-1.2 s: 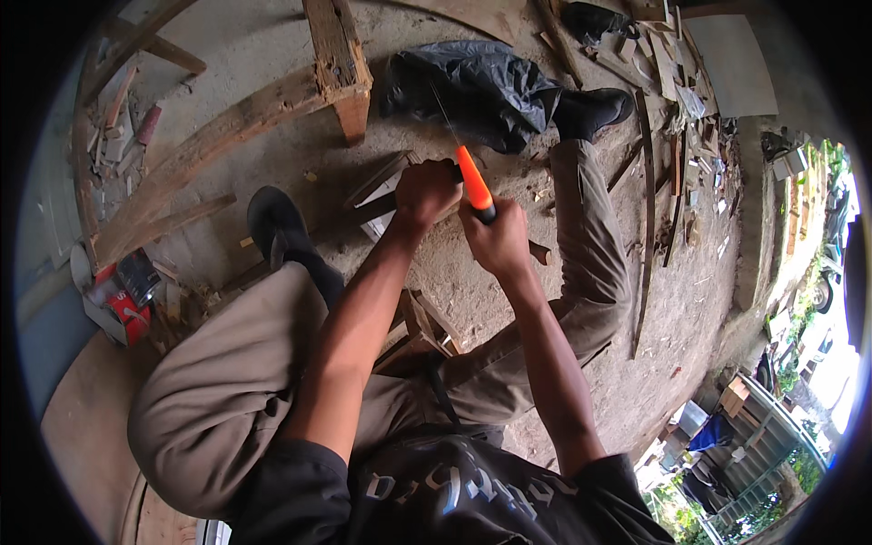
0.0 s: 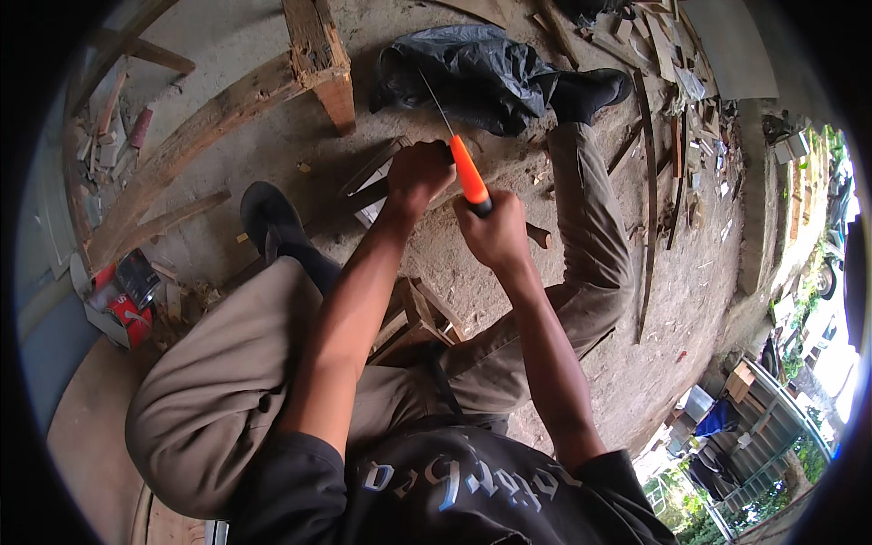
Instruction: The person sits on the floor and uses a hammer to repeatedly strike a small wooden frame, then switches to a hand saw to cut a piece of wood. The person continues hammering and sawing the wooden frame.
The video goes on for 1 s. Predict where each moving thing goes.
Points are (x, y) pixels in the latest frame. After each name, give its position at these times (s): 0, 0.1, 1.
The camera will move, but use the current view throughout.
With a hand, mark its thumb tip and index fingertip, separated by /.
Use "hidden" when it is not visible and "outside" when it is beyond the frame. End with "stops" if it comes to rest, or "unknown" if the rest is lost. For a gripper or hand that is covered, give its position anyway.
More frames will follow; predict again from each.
hand saw with orange handle: (458, 147) (478, 192) (512, 279)
right hand: (464, 207)/(474, 213) (485, 265)/(492, 268) (521, 354)/(524, 363)

